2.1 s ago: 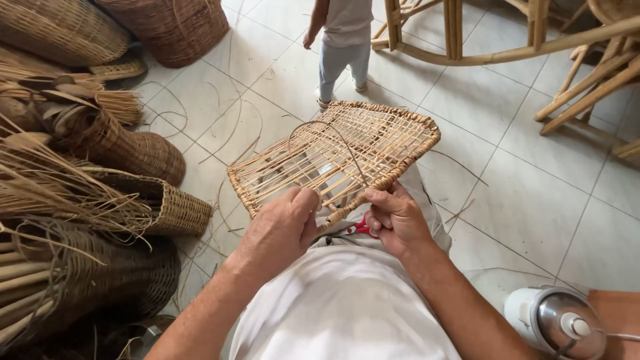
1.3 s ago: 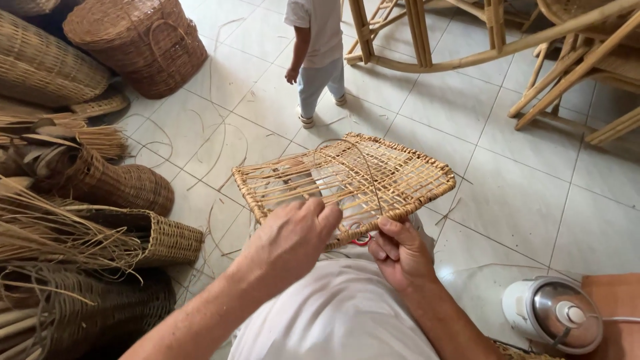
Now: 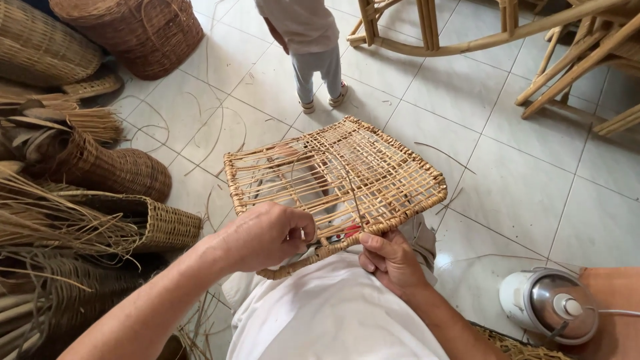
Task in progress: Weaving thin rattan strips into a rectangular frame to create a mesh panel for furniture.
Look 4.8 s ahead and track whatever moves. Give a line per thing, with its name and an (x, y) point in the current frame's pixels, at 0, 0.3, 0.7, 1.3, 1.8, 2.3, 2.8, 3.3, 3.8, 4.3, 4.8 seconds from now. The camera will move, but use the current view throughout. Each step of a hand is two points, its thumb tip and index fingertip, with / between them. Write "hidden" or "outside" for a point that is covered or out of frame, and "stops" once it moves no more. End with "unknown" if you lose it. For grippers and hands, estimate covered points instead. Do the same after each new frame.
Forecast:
rectangular woven rattan panel: (333, 188) (332, 186) (332, 183) (334, 187) (324, 193) (309, 187) (305, 194) (310, 183) (322, 178) (327, 186) (324, 185)
thin rattan strip: (340, 166) (338, 163) (337, 161) (256, 152) (259, 183) (235, 190) (248, 187) (248, 183) (336, 171) stops
left hand: (297, 244)/(307, 243) (296, 252)/(308, 248) (298, 240)/(306, 243) (163, 77)/(170, 70) (322, 226)/(325, 218) (314, 230)/(309, 225) (324, 237)/(319, 230) (318, 229)/(316, 221) (271, 189)/(233, 143) (260, 206)/(235, 184) (263, 191)/(238, 164)
right hand: (367, 240)/(365, 235) (368, 242)/(372, 232) (367, 241)/(362, 221) (361, 246)/(362, 240) (354, 253)/(368, 251) (406, 251)/(406, 254) (369, 195)/(400, 168) (374, 211)/(397, 175) (442, 244)/(433, 249) (428, 281)/(417, 284) (455, 183)/(431, 192)

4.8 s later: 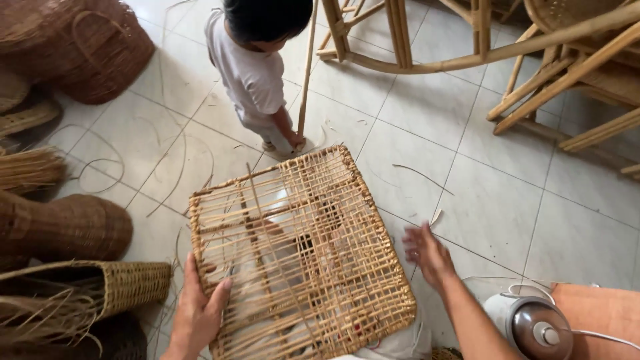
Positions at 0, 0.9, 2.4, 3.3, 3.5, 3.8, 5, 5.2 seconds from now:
rectangular woven rattan panel: (295, 258) (326, 258) (320, 257) (328, 267) (331, 284) (314, 288) (320, 259) (325, 259)
left hand: (226, 286)/(192, 255) (259, 252)/(227, 216) (265, 296)/(261, 273) (228, 359)/(231, 324) outside/(218, 336) outside/(209, 338) unknown
right hand: (427, 223)/(405, 230) (396, 235)/(405, 217) (336, 267)/(349, 228) (407, 268)/(420, 222) (408, 281)/(414, 227) (421, 282)/(411, 240) (442, 270)/(420, 222) (446, 269)/(424, 220)

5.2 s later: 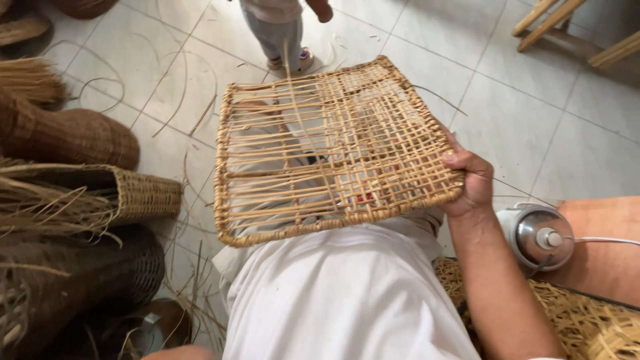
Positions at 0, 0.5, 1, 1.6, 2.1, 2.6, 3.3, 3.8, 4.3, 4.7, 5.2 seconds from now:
rectangular woven rattan panel: (330, 153) (328, 151) (320, 155) (314, 152) (309, 150) (307, 157) (315, 150) (318, 144) (310, 148) (292, 145) (313, 141)
thin rattan strip: (305, 135) (305, 135) (305, 135) (305, 135) (305, 135) (305, 135) (305, 135) (305, 135) (260, 138) (254, 135) (280, 126)
left hand: outside/(361, 274) (333, 243)/(328, 220) (329, 238)/(322, 222) (325, 236)/(323, 220) (308, 231)/(305, 217) (324, 221)/(310, 227) (313, 231)/(307, 229) (294, 209)/(309, 196) (310, 186)/(306, 176) (304, 184)/(299, 176) (289, 135)/(284, 130)
right hand: (448, 160)/(433, 119) (446, 165)/(420, 119) (516, 178)/(411, 140) (369, 212)/(348, 190) (371, 200)/(343, 194) (367, 197)/(334, 194) (366, 208)/(336, 208) (365, 211)/(338, 211) (373, 210)/(348, 210) (394, 200)/(386, 193) (330, 183)/(317, 171)

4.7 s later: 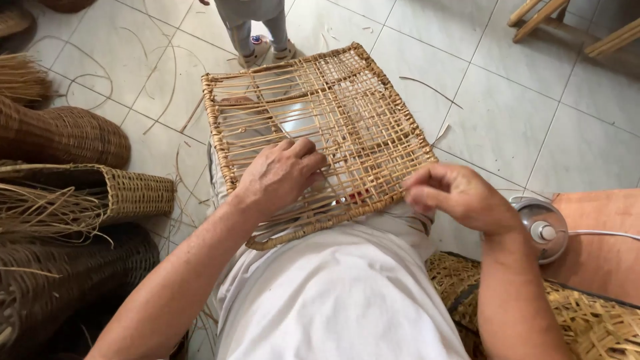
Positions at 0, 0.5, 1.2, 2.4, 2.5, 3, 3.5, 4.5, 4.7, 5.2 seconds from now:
rectangular woven rattan panel: (315, 138) (338, 134) (338, 134) (322, 125) (323, 128) (321, 128) (317, 124) (322, 129) stops
thin rattan strip: (278, 128) (304, 120) (350, 70) (384, 142) (381, 153) (397, 132) (389, 122) (372, 167) (371, 170) (369, 172)
left hand: (320, 178)/(315, 169) (307, 129)/(302, 124) (290, 53)/(295, 51) (323, 200)/(320, 196) (322, 204)/(320, 198) (319, 205)/(324, 193) (327, 207)/(338, 201) (323, 197)/(308, 198) stops
right hand: (410, 194)/(401, 187) (348, 176)/(335, 165) (382, 112)/(360, 95) (405, 155)/(394, 143) (398, 160)/(387, 152) (413, 144)/(406, 134) (410, 135)/(401, 123) (387, 158)/(385, 168) (387, 155)/(377, 164) (384, 164)/(380, 176)

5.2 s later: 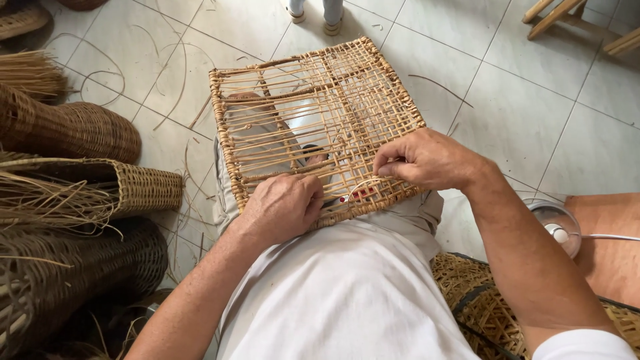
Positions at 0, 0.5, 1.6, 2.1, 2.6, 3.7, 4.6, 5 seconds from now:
thin rattan strip: (368, 180) (367, 181) (360, 195) (361, 194) (357, 198) (352, 198) (357, 196) (357, 196)
left hand: (319, 203)/(308, 203) (318, 201)/(311, 200) (317, 205)/(311, 210) (317, 207)/(312, 211) (315, 209)/(318, 205) (315, 205)/(315, 200) (313, 197)/(313, 188) (311, 199)/(320, 196)
right hand: (385, 170)/(380, 182) (385, 173)/(385, 184) (381, 195)/(374, 198) (381, 194)/(374, 193) (377, 201)/(372, 201) (370, 205)/(360, 205) (378, 203)/(368, 209) (379, 207)/(371, 211)

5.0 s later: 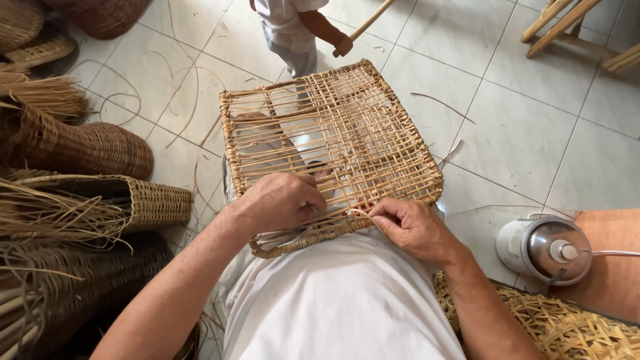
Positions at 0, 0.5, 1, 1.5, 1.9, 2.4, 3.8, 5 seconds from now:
right hand: (379, 221)/(371, 226) (378, 222)/(371, 224) (381, 217)/(372, 220) (379, 217)/(371, 222) (377, 220)/(365, 223) (389, 223)/(388, 227) (390, 191)/(385, 216) (381, 190)/(375, 216)

